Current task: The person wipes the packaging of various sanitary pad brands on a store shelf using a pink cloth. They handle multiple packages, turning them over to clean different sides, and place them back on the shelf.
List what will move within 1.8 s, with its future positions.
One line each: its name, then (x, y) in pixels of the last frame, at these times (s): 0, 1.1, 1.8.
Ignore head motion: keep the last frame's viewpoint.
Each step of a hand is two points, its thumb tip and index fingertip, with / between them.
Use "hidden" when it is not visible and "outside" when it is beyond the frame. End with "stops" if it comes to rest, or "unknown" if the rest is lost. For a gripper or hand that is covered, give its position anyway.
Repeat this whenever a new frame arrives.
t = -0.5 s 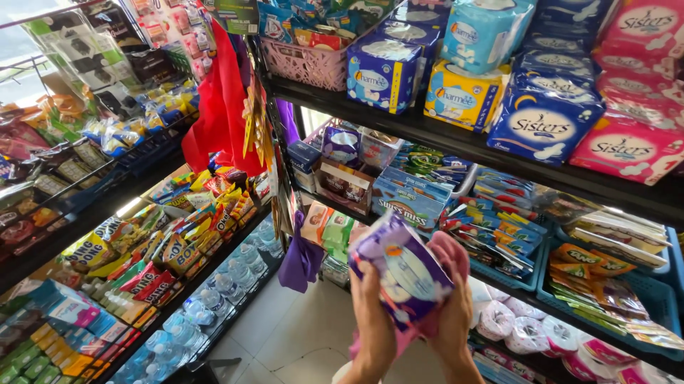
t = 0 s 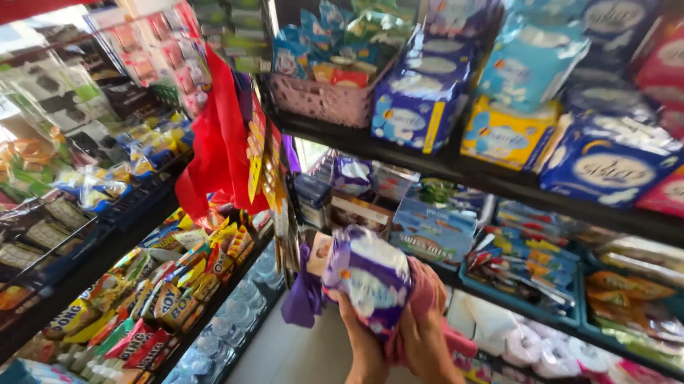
purple sanitary pad pack: (369, 279) (402, 49) (448, 7)
pink cloth: (423, 294) (330, 136) (398, 94)
left hand: (333, 299)/(364, 277) (376, 74)/(348, 13) (425, 16)/outside
right hand: (410, 291)/(411, 268) (412, 62)/(444, 7) (462, 16)/outside

